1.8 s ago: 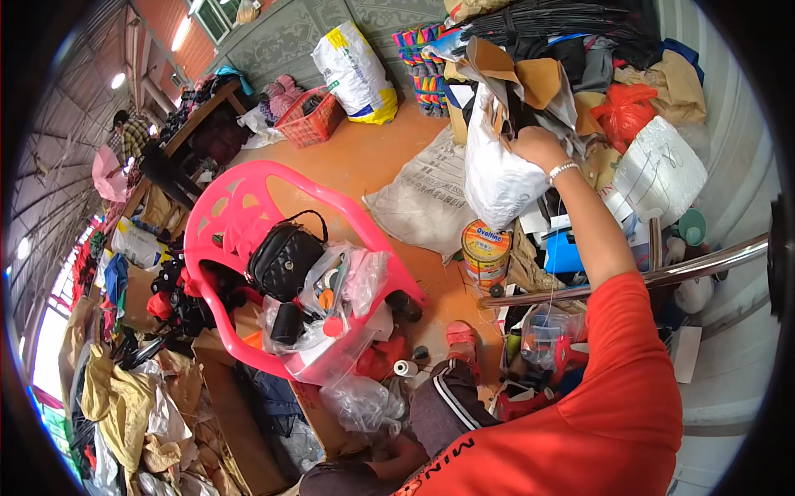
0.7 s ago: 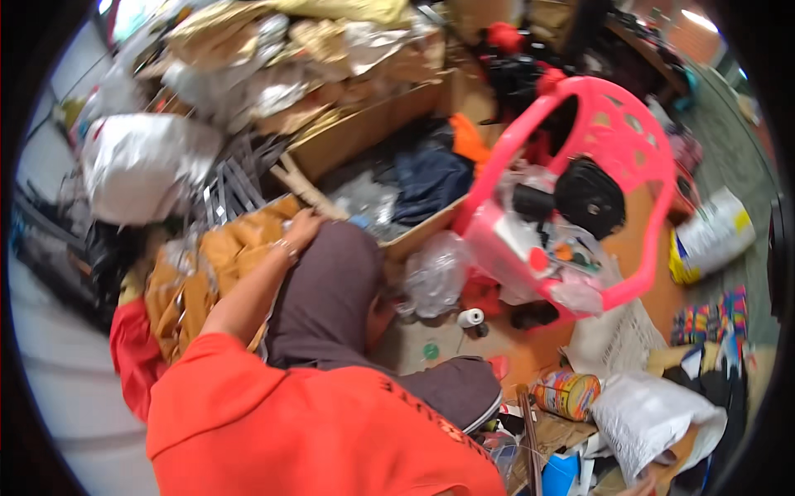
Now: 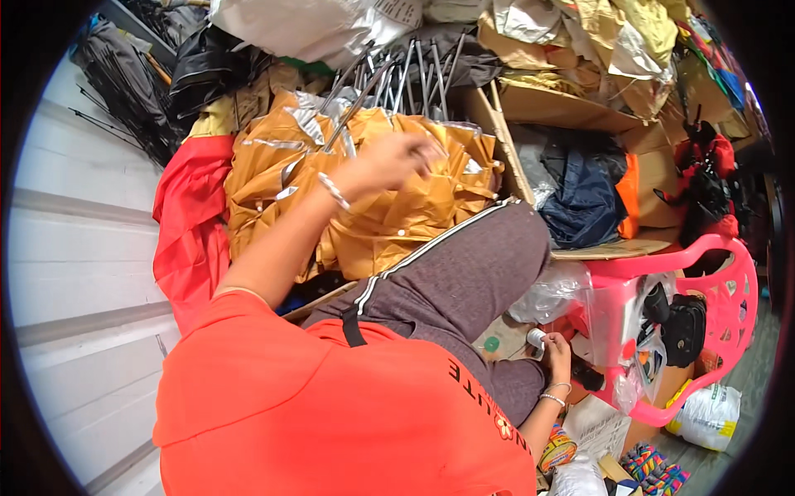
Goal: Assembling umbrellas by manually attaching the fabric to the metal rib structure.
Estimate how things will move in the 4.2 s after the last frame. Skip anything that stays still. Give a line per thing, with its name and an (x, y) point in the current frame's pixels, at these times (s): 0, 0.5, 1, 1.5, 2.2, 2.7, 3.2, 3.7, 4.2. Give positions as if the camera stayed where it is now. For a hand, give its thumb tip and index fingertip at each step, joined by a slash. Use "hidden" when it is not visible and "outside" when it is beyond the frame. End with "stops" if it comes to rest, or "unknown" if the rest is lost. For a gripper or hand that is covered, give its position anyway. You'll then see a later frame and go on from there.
golden-orange umbrella with silver lining: (288, 174) (297, 186) outside (703, 358) hidden hidden hidden hidden hidden
left hand: (428, 168)/(432, 168) (324, 121)/(316, 121) unknown
right hand: (548, 345)/(546, 346) (551, 348)/(550, 350) (685, 364)/(692, 331) (640, 463)/(615, 454) outside/(647, 488) (587, 479)/(609, 456) outside/(575, 493) outside/(619, 477) outside/(600, 481)

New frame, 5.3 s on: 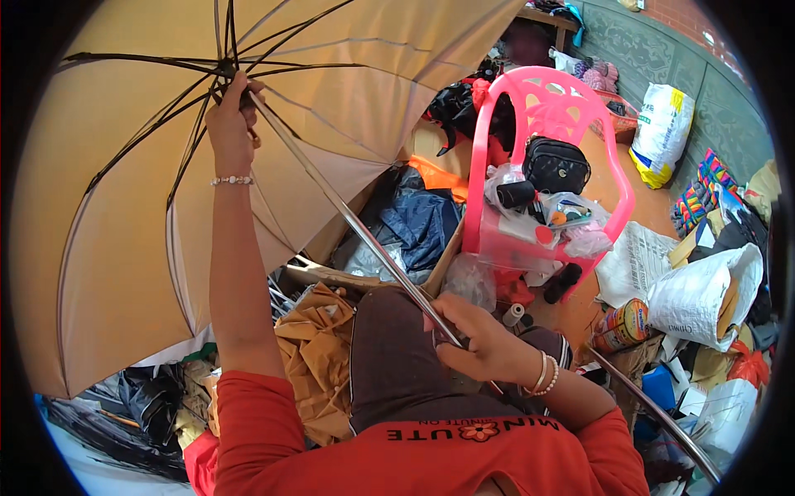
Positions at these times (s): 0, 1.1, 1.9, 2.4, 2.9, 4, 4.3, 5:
golden-orange umbrella with silver lining: (236, 105) (230, 82) (349, 117) (502, 229) (541, 253) (492, 218) (404, 296) (378, 306)
small scissors with reddish handles: (252, 136) (268, 138) hidden hidden (180, 181) (304, 126) (309, 194) (327, 305)
left hand: (241, 90)/(257, 101) (250, 111)/(264, 106) (371, 201)/(375, 193) (427, 258)/(442, 239) (209, 165)/(206, 147) (340, 95)/(330, 53) (409, 188)/(410, 163) (364, 289)/(354, 265)
right hand: (449, 361)/(435, 338) (467, 382)/(462, 372) (466, 344)/(457, 314) (510, 250)/(497, 217) (555, 258)/(553, 243) (526, 221)/(525, 204) (433, 288)/(420, 268) (469, 239)/(472, 211)

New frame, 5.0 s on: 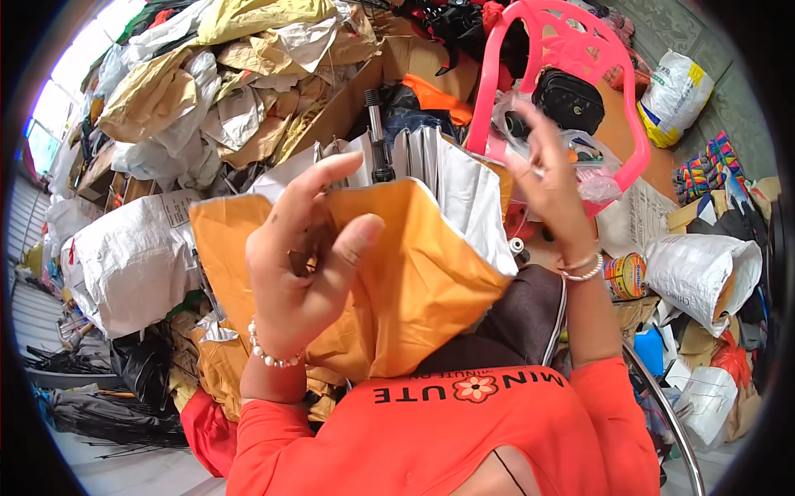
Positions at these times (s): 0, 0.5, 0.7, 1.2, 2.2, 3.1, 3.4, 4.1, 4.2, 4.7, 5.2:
golden-orange umbrella with silver lining: (385, 260) (331, 240) (324, 239) (347, 240) (366, 249) (354, 243) (353, 253) (351, 264) (351, 264) (304, 301) (300, 263)
sewing needle with white thread: hidden hidden hidden hidden hidden hidden hidden hidden (352, 159) (310, 152) (335, 150)
left hand: (362, 232)/(347, 193) (313, 266)/(315, 246) (187, 281)/(188, 270) (364, 272)/(351, 268) (361, 273)/(379, 264) (380, 297)/(393, 282) (384, 298)/(395, 283) (395, 319)/(384, 319) (397, 324)/(386, 323) (274, 252)/(267, 231) (250, 187)/(247, 175)
right hand: (511, 164)/(513, 127) (378, 227)/(369, 213) (402, 234)/(396, 226) (396, 269)/(380, 242) (405, 223)/(396, 190) (399, 138)/(386, 122) (298, 239)/(270, 218) (405, 210)/(394, 191) (371, 193)/(350, 163) (309, 223)/(297, 196) (324, 206)/(339, 194)

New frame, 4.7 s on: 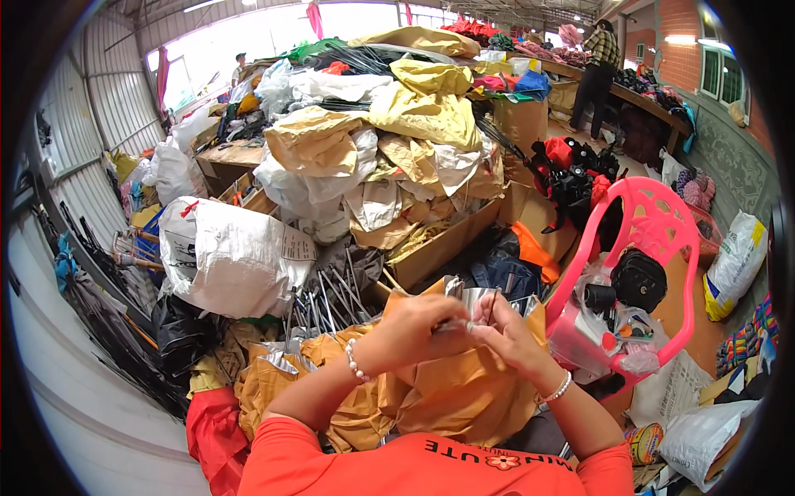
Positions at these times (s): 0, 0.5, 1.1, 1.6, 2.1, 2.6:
golden-orange umbrella with silver lining: (460, 378) (459, 358) (457, 359) (475, 354) (506, 349) (511, 346)
sewing needle with white thread: (492, 304) (505, 309) (506, 313) hidden hidden hidden
left hand: (461, 348)/(463, 336) (438, 301)/(438, 292) (456, 321)/(475, 311) (519, 326)/(521, 322) stops
right hand: (476, 340)/(476, 323) (491, 335)/(497, 331) (490, 351)/(498, 345) (499, 378)/(501, 366) (607, 340)/(608, 307) (534, 375)/(520, 360)

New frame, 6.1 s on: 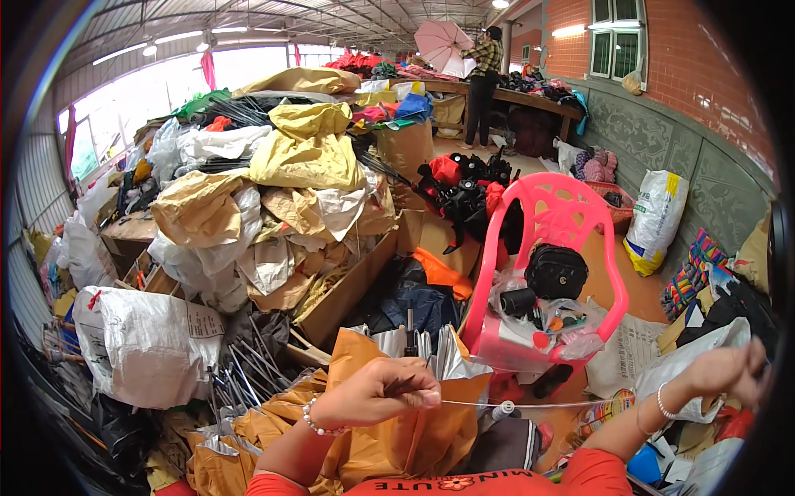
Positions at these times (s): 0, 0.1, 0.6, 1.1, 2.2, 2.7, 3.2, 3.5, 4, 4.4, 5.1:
golden-orange umbrella with silver lining: (404, 415) (401, 414) (389, 418) (416, 415) (426, 410) (407, 404) (403, 398) (412, 411) (415, 415) (414, 412) (391, 403)
small scissors with reddish handles: hidden hidden hidden hidden (375, 374) (360, 372) (356, 366) (360, 366) (355, 372) (363, 370) (343, 369)
sewing needle with white thread: (752, 372) (755, 326) (706, 331) (700, 291) (458, 344) (424, 347) (412, 350) (404, 351) (414, 332) (412, 336) (411, 364)
left hand: (428, 408)/(429, 408) (420, 410)/(420, 411) (398, 404)/(396, 403) (419, 406)/(426, 392) (413, 384)/(415, 366) (404, 385)/(399, 376) (395, 375)/(386, 369) (406, 376)/(390, 357) (404, 382)/(386, 358) (410, 382)/(391, 357) (388, 374)/(384, 361)

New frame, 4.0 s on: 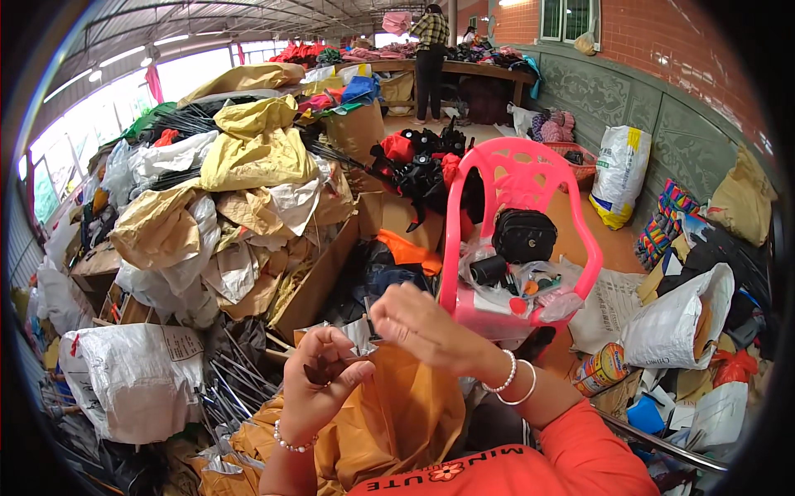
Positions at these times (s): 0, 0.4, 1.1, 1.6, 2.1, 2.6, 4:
golden-orange umbrella with silver lining: (388, 409) (387, 407) (364, 398) (373, 397) (386, 398) (387, 396) (427, 368)
small scissors with reddish handles: (318, 373) (325, 371) (309, 370) (320, 375) (328, 370) (354, 376) (323, 371)
sewing needle with white thread: (370, 322) (369, 327) (375, 356) (371, 359) (366, 358) (360, 295) hidden
left hand: (370, 376)/(347, 354) (376, 376)/(352, 353) (355, 369)/(348, 356) (361, 372)/(358, 362) (368, 368)/(356, 342) (342, 358)/(371, 351) (345, 376)/(338, 330)
right hand: (379, 341)/(380, 340) (384, 335)/(385, 332) (391, 373)/(382, 363) (394, 357)/(385, 354) (382, 368)/(380, 355) (371, 337)/(374, 327) (371, 389)/(354, 396)

